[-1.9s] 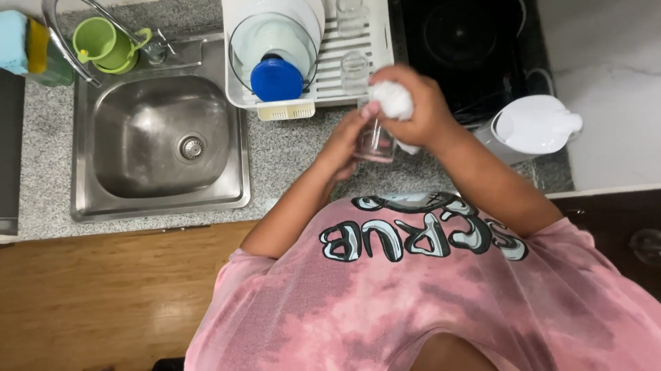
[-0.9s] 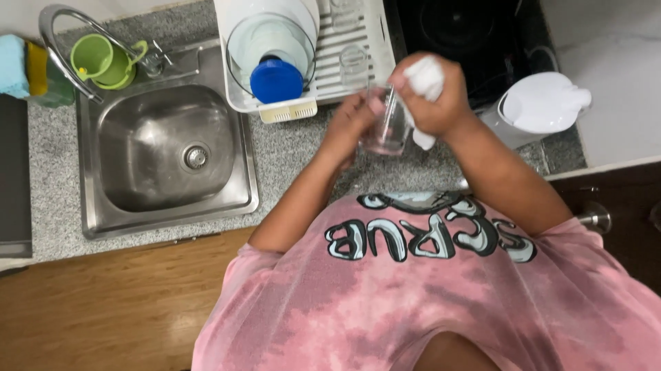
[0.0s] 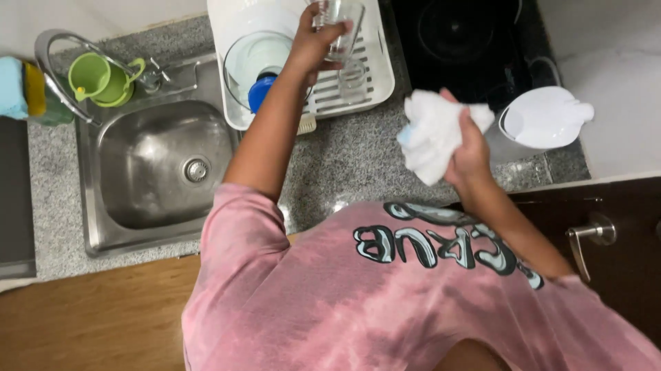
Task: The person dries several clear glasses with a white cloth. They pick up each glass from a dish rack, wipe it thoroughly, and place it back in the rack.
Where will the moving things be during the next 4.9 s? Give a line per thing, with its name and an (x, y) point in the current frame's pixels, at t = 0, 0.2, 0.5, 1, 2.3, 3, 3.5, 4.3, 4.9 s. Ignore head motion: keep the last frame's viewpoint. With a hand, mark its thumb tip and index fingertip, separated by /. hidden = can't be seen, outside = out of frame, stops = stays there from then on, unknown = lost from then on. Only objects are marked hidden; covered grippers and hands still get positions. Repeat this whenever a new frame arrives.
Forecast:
clear ribbed drinking glass: (340, 29) (349, 32) (348, 48) hidden (348, 48) stops
clear ribbed drinking glass: (340, 17) (340, 17) (340, 17) (340, 17) (382, 83) (363, 127) (378, 149) (383, 144) (371, 126)
white cloth: (436, 134) (439, 157) (451, 165) (452, 169) (440, 63) (381, 140) (403, 141) (405, 133) (430, 105)
left hand: (348, 25)/(327, 7) (362, 41)/(339, 14) (359, 59)/(351, 28) (364, 57)/(362, 25) (378, 116)/(371, 74) (394, 163)/(365, 102) (388, 171)/(384, 112) (384, 160)/(405, 133) (379, 157)/(362, 103)
right hand: (465, 108)/(440, 94) (469, 131)/(446, 117) (483, 144)/(462, 130) (482, 148)/(463, 136) (465, 64)/(441, 21) (360, 134)/(377, 126) (386, 143)/(390, 135) (389, 126)/(394, 126) (432, 81)/(418, 76)

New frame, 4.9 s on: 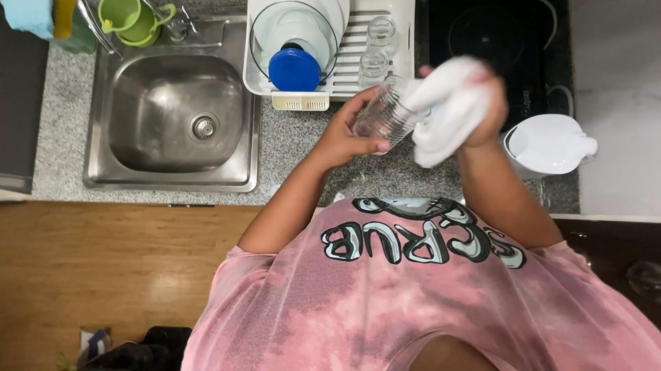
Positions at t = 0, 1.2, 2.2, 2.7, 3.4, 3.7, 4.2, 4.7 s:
clear ribbed drinking glass: (387, 113) (392, 107) (321, 112) (330, 111) (377, 124) (397, 135) (382, 136) (389, 162)
white cloth: (449, 109) (399, 129) (319, 130) (348, 131) (386, 141) (393, 150) (385, 148) (411, 152)
left hand: (388, 146)/(384, 90) (377, 99)/(381, 88) (313, 90)/(313, 90) (332, 101)/(332, 94) (376, 105)/(381, 103) (393, 107)/(395, 107) (377, 114)/(380, 109) (406, 150)/(406, 151)
right hand: (457, 84)/(444, 78) (383, 136)/(383, 110) (305, 150)/(295, 126) (330, 132)/(340, 113) (368, 153)/(381, 126) (373, 172)/(379, 139) (365, 177)/(364, 146) (396, 170)/(404, 146)

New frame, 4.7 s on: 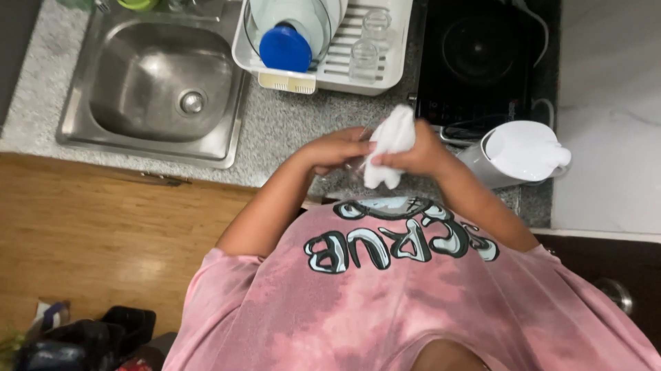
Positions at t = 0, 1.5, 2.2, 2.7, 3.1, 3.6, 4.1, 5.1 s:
clear ribbed drinking glass: (367, 151) (398, 112) (390, 123) (411, 138) (402, 138) (375, 94) (381, 116) (360, 100)
white cloth: (390, 145) (438, 129) (426, 142) (447, 154) (441, 153) (405, 133) (421, 98) (383, 118)
left hand: (384, 140)/(386, 143) (395, 86)/(403, 67) (393, 102)/(398, 85) (418, 111)/(425, 103) (412, 107)/(414, 106) (368, 70)/(390, 80) (383, 79)/(400, 89) (343, 77)/(357, 65)
right hand: (374, 161)/(386, 139) (422, 153)/(412, 106) (416, 162)/(408, 116) (432, 175)/(427, 131) (428, 172)/(421, 128) (399, 144)/(392, 114) (412, 93)/(410, 70) (378, 129)/(384, 85)

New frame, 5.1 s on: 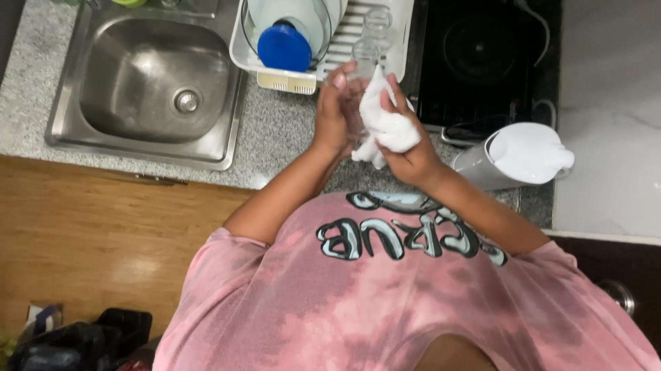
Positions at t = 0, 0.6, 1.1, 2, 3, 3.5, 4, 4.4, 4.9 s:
clear ribbed drinking glass: (360, 103) (375, 114) (366, 101) (378, 110) (378, 111) (368, 103) (372, 103) (391, 104) (388, 108)
white cloth: (385, 122) (419, 94) (401, 107) (412, 81) (421, 90) (386, 103) (406, 101) (427, 76) (422, 68)
left hand: (344, 79)/(358, 67) (368, 76)/(391, 90) (365, 76)/(367, 67) (385, 85)/(391, 88) (368, 72)/(396, 80) (364, 72)/(380, 72) (360, 67)/(388, 68) (391, 82)/(400, 92) (378, 75)/(394, 79)
right hand: (380, 133)/(386, 89) (413, 86)/(403, 75) (393, 108)/(398, 79) (395, 86)/(410, 51) (407, 83)/(409, 50) (371, 118)/(377, 77) (393, 102)/(401, 60) (417, 71)/(430, 35) (401, 80)/(425, 29)

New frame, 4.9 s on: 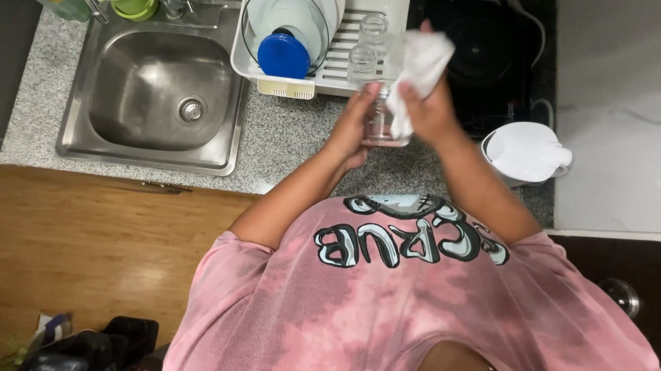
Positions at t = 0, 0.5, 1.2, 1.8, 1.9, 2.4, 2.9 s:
clear ribbed drinking glass: (385, 113) (366, 107) (370, 97) (374, 106) (376, 110) (375, 105) (365, 113)
white cloth: (417, 74) (398, 114) (384, 127) (415, 114) (421, 105) (378, 128) (393, 130)
left hand: (375, 82)/(391, 86) (355, 74)/(378, 80) (362, 73)/(378, 82) (360, 79)/(387, 88) (365, 80)/(396, 87) (362, 73)/(372, 79) (349, 73)/(380, 88)
right hand: (397, 86)/(419, 37) (392, 117)/(397, 77) (387, 153)/(384, 104) (414, 118)/(414, 68) (424, 96)/(413, 70) (370, 151)/(377, 118) (390, 137)/(393, 107)

